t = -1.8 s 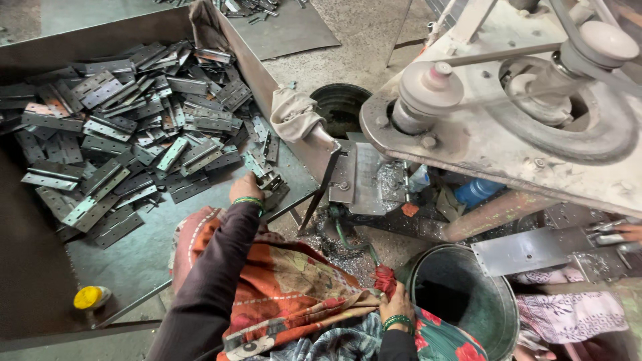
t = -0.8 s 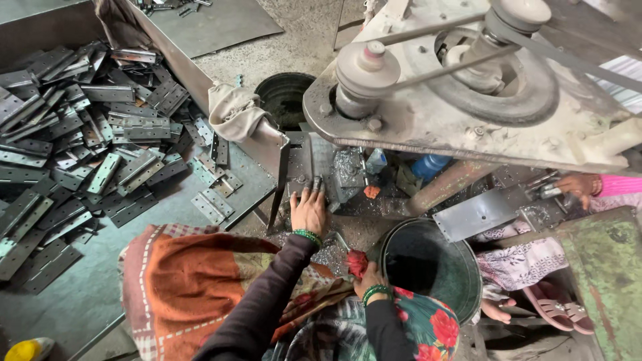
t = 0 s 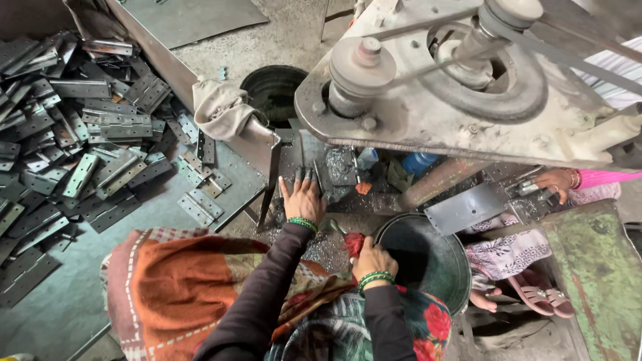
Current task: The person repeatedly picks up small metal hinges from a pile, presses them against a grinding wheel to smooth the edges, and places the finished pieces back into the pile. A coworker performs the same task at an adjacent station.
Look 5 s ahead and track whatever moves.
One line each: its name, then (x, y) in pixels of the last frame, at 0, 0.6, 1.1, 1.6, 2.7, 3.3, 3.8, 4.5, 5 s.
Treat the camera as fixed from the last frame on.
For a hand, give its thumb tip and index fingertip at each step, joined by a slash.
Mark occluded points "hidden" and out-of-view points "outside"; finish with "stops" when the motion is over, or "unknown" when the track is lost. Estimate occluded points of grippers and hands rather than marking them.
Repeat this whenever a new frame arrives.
lever with red cloth-wrapped handle: (355, 244) (352, 249) (352, 248) (352, 254) (344, 255) (343, 258) (345, 261) stops
small steel hinge: (317, 178) (313, 171) (312, 163) (312, 156) (309, 196) (306, 178) (312, 176) (313, 176) (314, 166)
left hand: (325, 196)/(312, 179) (310, 182)/(309, 173) (305, 181)/(310, 160) (308, 172)/(311, 159) (309, 206)/(313, 197) (312, 200)/(313, 178) (311, 194)/(308, 175) (309, 197)/(309, 182) (313, 190)/(308, 176)
right hand: (355, 261)/(370, 247) (355, 269)/(367, 252) (355, 265)/(368, 251) (354, 266)/(367, 252) (344, 269)/(358, 253) (341, 272)/(356, 256) (346, 276)/(358, 255) (345, 280)/(358, 260) (348, 276)/(358, 254)

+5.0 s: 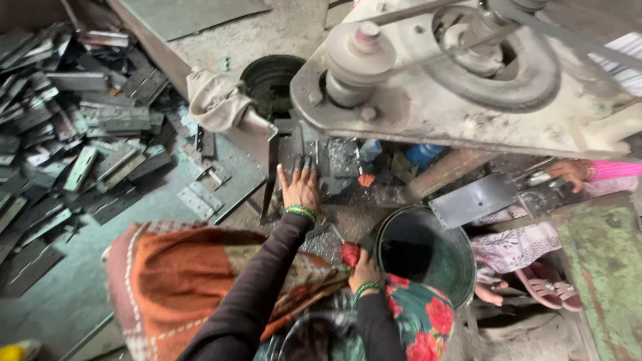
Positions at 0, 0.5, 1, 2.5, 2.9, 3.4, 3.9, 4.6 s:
lever with red cloth-wrapped handle: (351, 254) (351, 254) (353, 252) (352, 254) (351, 253) (356, 254) (364, 259) (350, 251)
small steel hinge: (317, 157) (315, 151) (315, 151) (310, 169) (304, 162) hidden hidden hidden
small dark steel hinge: (205, 141) (205, 141) (205, 141) (205, 141) (205, 141) (205, 141) (208, 143) (283, 174)
left hand: (317, 182)/(311, 167) (309, 174)/(311, 159) (309, 177)/(311, 159) (308, 180)/(311, 162) (319, 180)/(313, 158) (222, 158)/(197, 140) (210, 149)/(203, 141) (270, 199)/(268, 181)
right hand: (352, 268)/(362, 246) (352, 271)/(364, 249) (356, 272)/(369, 246) (355, 268)/(366, 247) (351, 268)/(362, 249) (355, 268)/(366, 251) (364, 273)/(374, 257) (349, 265)/(361, 249)

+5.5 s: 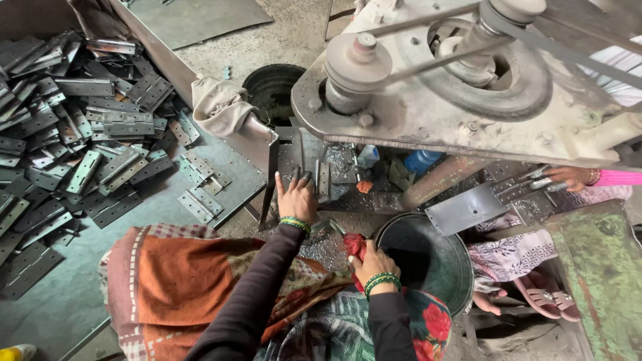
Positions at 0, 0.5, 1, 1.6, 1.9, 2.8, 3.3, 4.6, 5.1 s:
lever with red cloth-wrapped handle: (354, 245) (355, 243) (352, 254) (350, 254) (348, 261) (353, 254) (351, 262) (353, 257) (347, 256)
small dark steel hinge: (319, 178) (316, 176) (317, 171) (317, 165) (317, 167) (317, 164) (317, 164) (313, 151) (308, 186)
left hand: (305, 194)/(310, 185) (314, 195)/(311, 184) (311, 193)/(311, 179) (308, 187)/(311, 172) (306, 185)/(309, 176) (312, 185)/(312, 171) (312, 187)/(313, 170) (320, 177)/(313, 150) (312, 214)/(316, 195)
right hand: (355, 260)/(370, 246) (356, 259)/(371, 247) (352, 267)/(365, 248) (349, 267)/(364, 247) (346, 280)/(359, 256) (354, 274)/(365, 255) (354, 272)/(364, 254) (352, 273)/(365, 255) (347, 273)/(359, 250)

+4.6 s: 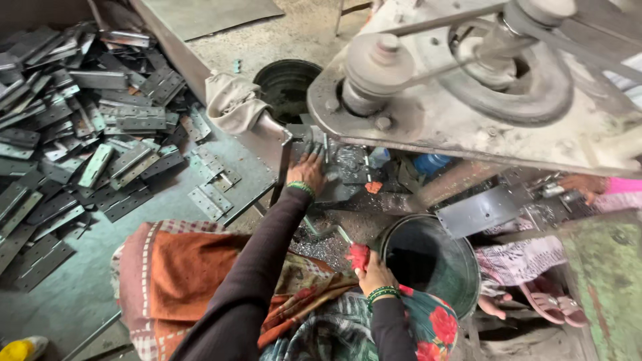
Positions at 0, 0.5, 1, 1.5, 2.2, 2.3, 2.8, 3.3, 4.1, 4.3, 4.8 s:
lever with red cloth-wrapped handle: (359, 256) (353, 254) (351, 254) (360, 243) (362, 254) (357, 260) (360, 251) (363, 244) (356, 261) stops
small dark steel hinge: (323, 148) (317, 184) (317, 175) (327, 173) (329, 173) (329, 171) (329, 164) (329, 163) (326, 155) (326, 154) (325, 150)
left hand: (329, 174)/(323, 147) (320, 211)/(324, 192) (337, 196)/(338, 184) (323, 189)/(321, 168) (325, 190)/(322, 173) (331, 188)/(322, 172) (324, 180)/(323, 167) (329, 185)/(323, 165) (318, 177)/(322, 157) (318, 179)/(321, 160) (321, 172)/(322, 162)

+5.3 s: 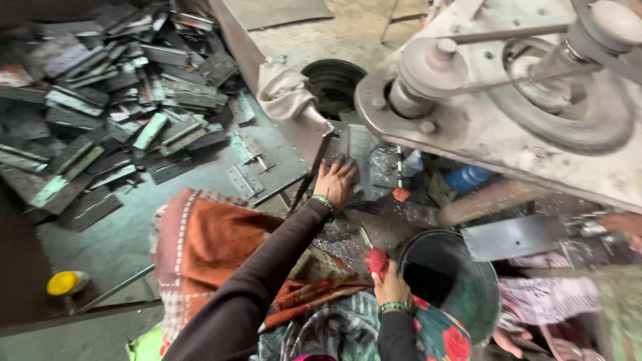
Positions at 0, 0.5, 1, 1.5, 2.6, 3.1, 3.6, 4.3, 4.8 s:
small steel hinge: (244, 146) (244, 146) (241, 141) (318, 199) (359, 178) (361, 172) (360, 167) (359, 173) (359, 172)
left hand: (355, 185)/(356, 164) (256, 158)/(237, 150) (251, 150)/(244, 147) (310, 211)/(305, 206) (358, 201)/(352, 176) (352, 194)/(350, 175) (361, 194)/(366, 172) (350, 194)/(349, 177) (349, 193)/(350, 173)

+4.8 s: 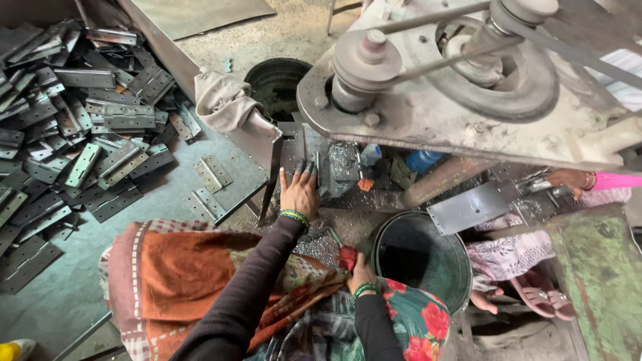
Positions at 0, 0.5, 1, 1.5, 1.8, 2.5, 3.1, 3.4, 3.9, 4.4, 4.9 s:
lever with red cloth-wrapped handle: (347, 258) (353, 249) (354, 247) (352, 252) (347, 263) (347, 253) (345, 250) (349, 245) (350, 248) (351, 251) (349, 255)
small steel hinge: (319, 169) (321, 162) (318, 156) (316, 154) (317, 154) (316, 193) (324, 182) (316, 172) (314, 172) (316, 168) (318, 161)
left hand: (314, 192)/(312, 171) (319, 180)/(316, 167) (311, 172)/(313, 155) (311, 166)/(313, 150) (317, 162)/(313, 146) (311, 206)/(316, 192) (322, 199)/(322, 180) (312, 193)/(309, 170) (317, 191)/(309, 167) (312, 187)/(310, 164) (309, 184)/(311, 174)

